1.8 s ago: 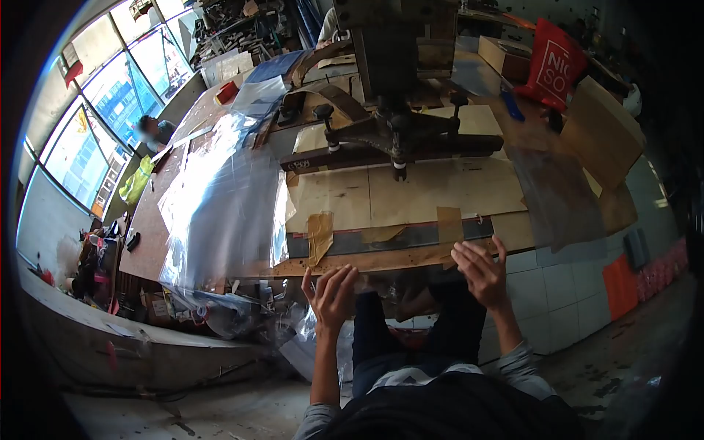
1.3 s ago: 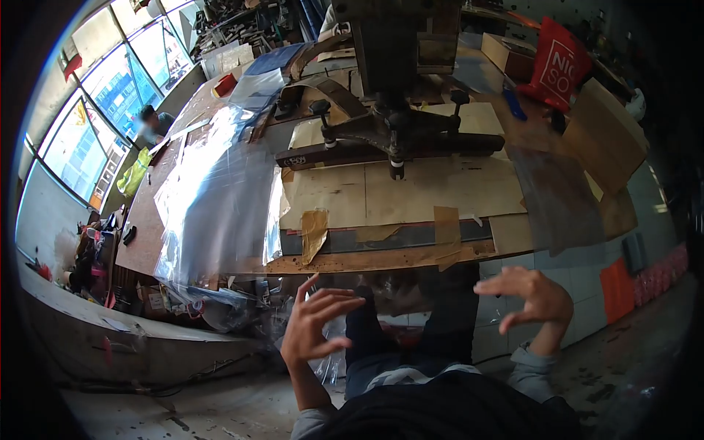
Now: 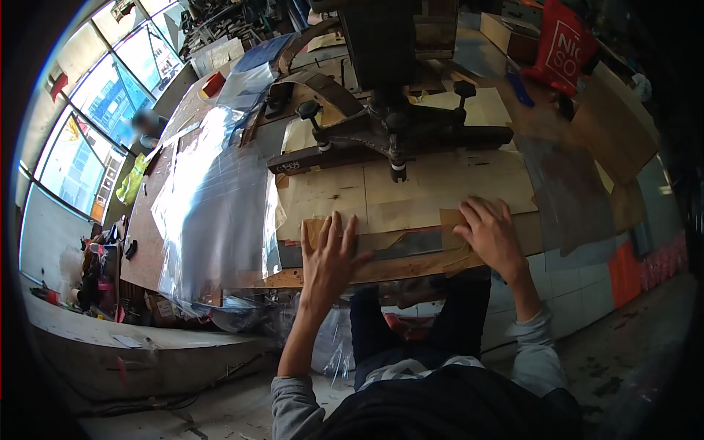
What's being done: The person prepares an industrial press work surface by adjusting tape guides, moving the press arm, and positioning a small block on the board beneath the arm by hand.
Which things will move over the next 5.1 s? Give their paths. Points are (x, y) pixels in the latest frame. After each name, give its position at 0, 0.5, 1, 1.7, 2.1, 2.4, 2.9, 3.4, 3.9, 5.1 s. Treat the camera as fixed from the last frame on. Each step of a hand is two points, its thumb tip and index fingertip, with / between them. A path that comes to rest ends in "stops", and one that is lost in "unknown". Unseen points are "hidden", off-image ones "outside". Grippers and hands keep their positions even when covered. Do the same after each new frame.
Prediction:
clear plastic sheet: (401, 255) (399, 228) (401, 227) (401, 224) (402, 221) (400, 221) (399, 222) (401, 220) hidden (401, 221)
left hand: (363, 245)/(350, 217) (357, 208)/(340, 182) (359, 205)/(344, 181) (364, 208)/(344, 181) (362, 204)/(348, 178) stops
right hand: (460, 227)/(466, 208) (434, 193)/(444, 166) (444, 183)/(448, 162) (434, 209)/(451, 175) (434, 205)/(449, 173) stops

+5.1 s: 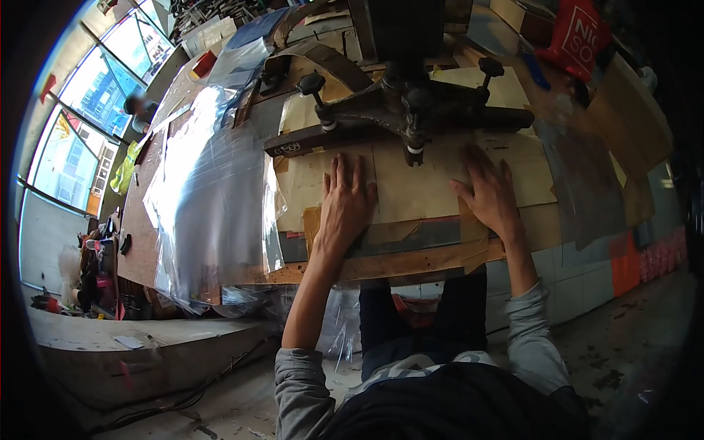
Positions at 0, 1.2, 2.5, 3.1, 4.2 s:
clear plastic sheet: (415, 209) (416, 214) (421, 226) (422, 223) (421, 247)
right hand: (453, 182)/(468, 152) (457, 181)/(468, 154) (458, 271)/(466, 238) (459, 272)/(467, 238) (452, 277)/(465, 243)

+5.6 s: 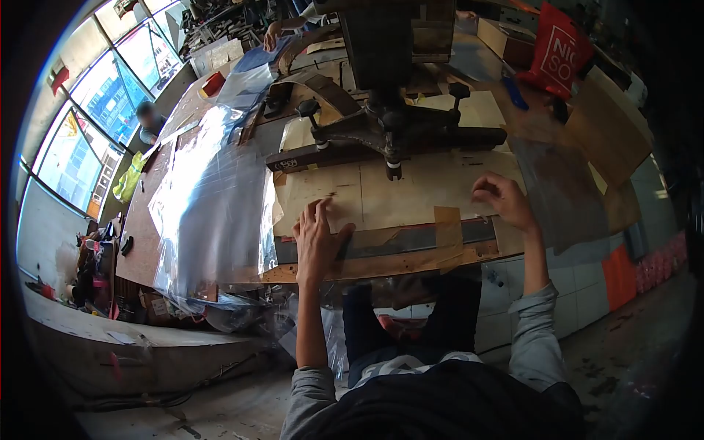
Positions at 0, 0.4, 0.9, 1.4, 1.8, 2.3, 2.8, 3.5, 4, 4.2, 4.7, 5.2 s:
clear plastic sheet: (401, 225) (402, 227) (259, 249) (220, 221) stops
clear plastic sheet: (559, 192) (559, 192) (559, 192) (559, 192) (564, 194) (564, 188) (585, 200) (404, 273) (399, 302) (398, 304) (391, 280) (390, 278)
left hand: (343, 221)/(329, 204) (317, 211)/(302, 198) (212, 249)/(204, 233) (198, 207)/(181, 197) (358, 250)/(359, 233) (351, 249)/(352, 236) (351, 250)/(353, 238) (344, 275)/(328, 254) (329, 274)/(309, 250) (334, 306)/(315, 275) (325, 261)/(311, 239) (322, 261)/(308, 240)
right hand: (474, 197)/(474, 188) (495, 173)/(491, 172) (484, 196)/(475, 193) (527, 217)/(523, 217) (520, 149)/(520, 139) (520, 146)/(520, 138) (652, 170)/(651, 172) (450, 245)/(457, 217) (474, 286)/(479, 270) (477, 282)/(483, 264) (466, 237)/(472, 221) (459, 236)/(467, 216)

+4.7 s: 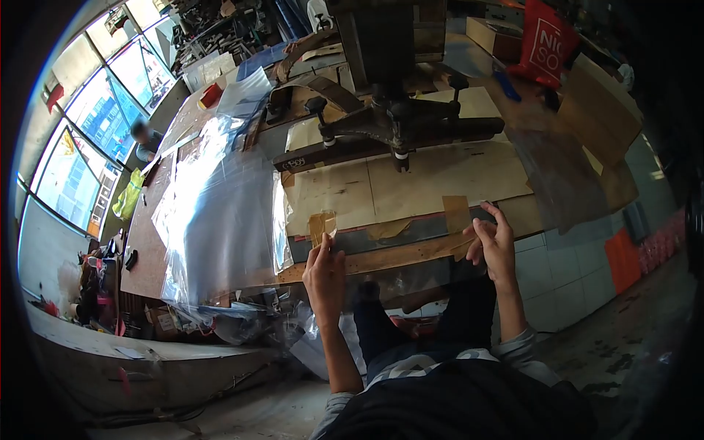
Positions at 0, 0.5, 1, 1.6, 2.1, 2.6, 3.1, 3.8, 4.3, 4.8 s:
clear plastic sheet: (407, 269) (406, 265) (406, 261) (412, 258) (407, 258) (410, 262) (411, 261) (419, 269) (418, 267) (422, 264)
left hand: (341, 255)/(326, 234) (338, 256)/(322, 235) (340, 251)/(326, 232) (349, 248)/(334, 229) (341, 249)/(326, 228) (342, 255)/(330, 232) (343, 239)/(332, 218) (340, 234)/(334, 214) stops
right hand: (477, 220)/(480, 205) (469, 220)/(475, 202) (472, 210)/(470, 195) (476, 212)/(475, 197) (469, 213)/(468, 198) (478, 224)/(474, 207) (476, 220)/(473, 204) (481, 226)/(480, 204) (479, 221)/(478, 198) (480, 224)/(482, 203)

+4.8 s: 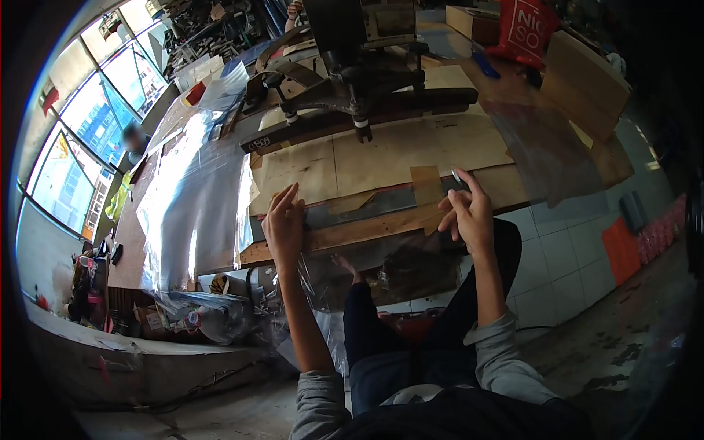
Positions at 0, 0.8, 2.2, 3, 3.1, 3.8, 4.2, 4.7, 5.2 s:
clear plastic sheet: (380, 231) (369, 225) (369, 206) (382, 178) (382, 175) (381, 215) (383, 180) (387, 176) (399, 190)
left hand: (302, 204)/(294, 185) (297, 196)/(289, 184) (296, 188)/(290, 178) (297, 196)/(299, 181) (296, 194)/(297, 181) (269, 244)/(257, 251) (296, 195)/(280, 194) (301, 181)/(295, 175) (305, 183)/(295, 175)
right hand: (451, 191)/(454, 170) (446, 184)/(452, 167) (437, 140)/(446, 138) (449, 168)/(449, 161) (447, 173)/(449, 169) (448, 167)/(462, 172) (454, 177)/(467, 178) (469, 174)/(475, 177) (510, 186)/(508, 191)

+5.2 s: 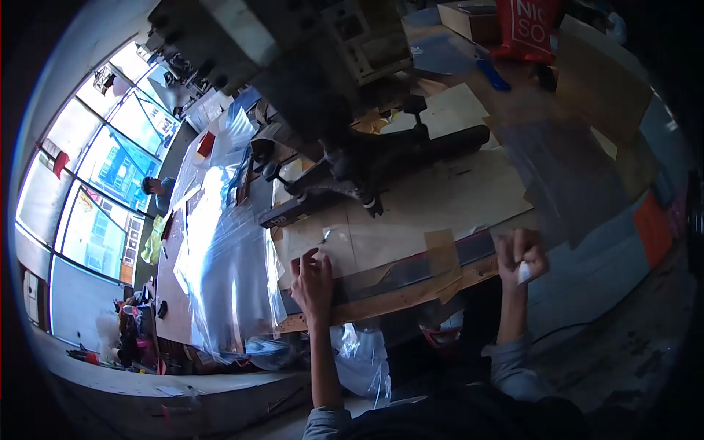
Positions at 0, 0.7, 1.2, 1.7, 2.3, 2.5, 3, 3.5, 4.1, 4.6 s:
clear plastic sheet: (412, 269) (407, 288) (433, 281) (443, 267) (470, 272) (469, 274) (431, 277) (387, 315) (382, 324) (371, 323)
left hand: (324, 260)/(314, 252) (322, 260)/(312, 254) (394, 343)/(388, 343) (387, 340)/(382, 342) (371, 329)/(366, 331) (369, 330)/(364, 331) (377, 341)/(370, 340) (345, 325)/(337, 326) (343, 327)/(336, 310) (345, 323)/(338, 312)
right hand: (524, 255)/(522, 258) (560, 267)/(560, 270) (493, 256)/(511, 242) (478, 253)/(488, 234) (491, 249)/(498, 234) (491, 249)/(497, 234) (475, 251)/(476, 233) (447, 277)/(449, 249) (479, 128)/(473, 122) (420, 145)/(410, 145)

